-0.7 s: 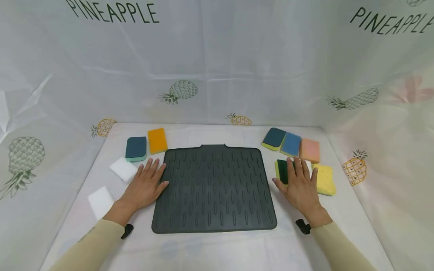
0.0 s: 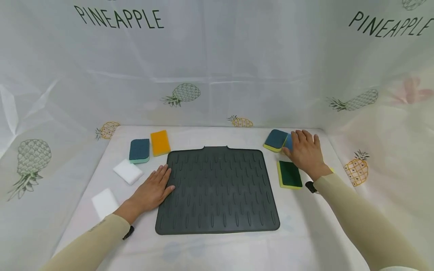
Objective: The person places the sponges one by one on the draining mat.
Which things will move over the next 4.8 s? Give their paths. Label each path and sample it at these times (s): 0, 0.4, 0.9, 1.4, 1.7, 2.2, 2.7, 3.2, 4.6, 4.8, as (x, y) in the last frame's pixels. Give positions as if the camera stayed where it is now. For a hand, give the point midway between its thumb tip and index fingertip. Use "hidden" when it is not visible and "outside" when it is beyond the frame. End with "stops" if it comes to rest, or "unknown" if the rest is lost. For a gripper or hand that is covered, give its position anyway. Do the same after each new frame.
dark blue and yellow sponge: (275, 140) (275, 140) (275, 140) (274, 140) (274, 140) (268, 135) (233, 142) (204, 155) (179, 164) (179, 164)
right hand: (292, 142) (284, 139) (284, 139) (282, 141) (283, 141) (277, 138) (240, 143) (209, 156) (182, 163) (182, 163)

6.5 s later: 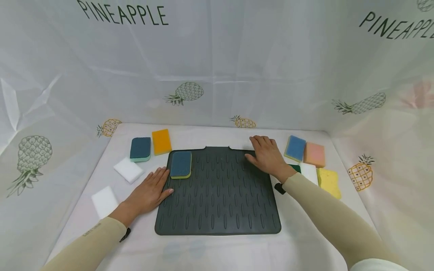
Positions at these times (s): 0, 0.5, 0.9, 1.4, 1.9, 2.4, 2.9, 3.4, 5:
light blue sponge: (295, 148) (295, 148) (295, 148) (295, 146) (296, 145) (293, 143) (274, 142) (245, 148) (203, 164)
right hand: (251, 147) (295, 144) (306, 150) (305, 148) (305, 150) (302, 146) (281, 145) (251, 150) (204, 164)

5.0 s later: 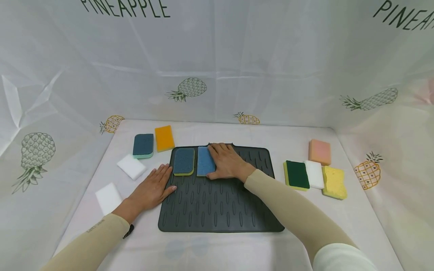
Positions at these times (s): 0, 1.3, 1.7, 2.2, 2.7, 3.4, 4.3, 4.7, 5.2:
pink sponge: (319, 152) (319, 152) (319, 152) (319, 152) (319, 152) (319, 152) (323, 152) (321, 144) (288, 141)
right hand: (207, 161) (206, 161) (207, 160) (231, 153) (287, 147) (335, 154) (334, 157) (329, 147) (296, 143)

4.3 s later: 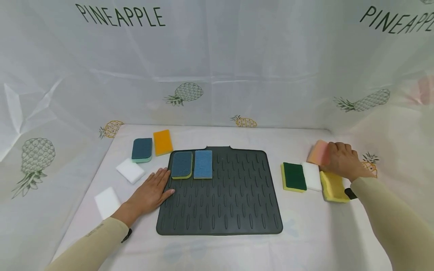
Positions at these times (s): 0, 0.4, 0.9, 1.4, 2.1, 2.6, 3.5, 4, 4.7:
pink sponge: (319, 153) (316, 145) (283, 142) (249, 149) (228, 160) (225, 162) stops
right hand: (330, 158) (325, 148) (292, 145) (257, 150) (232, 160) (228, 162) stops

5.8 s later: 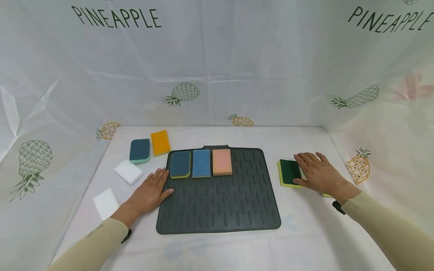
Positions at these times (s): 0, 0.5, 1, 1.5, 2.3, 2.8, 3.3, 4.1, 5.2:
green and yellow sponge: (290, 173) (292, 174) (293, 176) (289, 167) (267, 158) (252, 160) (245, 160) (242, 161) (239, 161)
right hand: (299, 171) (300, 174) (299, 177) (296, 168) (273, 160) (256, 160) (247, 160) (244, 160) (242, 161)

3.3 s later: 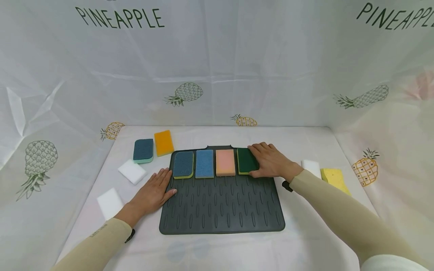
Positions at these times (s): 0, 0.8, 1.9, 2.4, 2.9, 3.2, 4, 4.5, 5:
white sponge: (311, 170) (311, 170) (311, 170) (311, 170) (311, 170) (311, 170) (314, 173) (310, 165) (302, 162)
right hand: (251, 161) (248, 161) (245, 161) (248, 158) (289, 156) (312, 165) (316, 175) (313, 167) (306, 164)

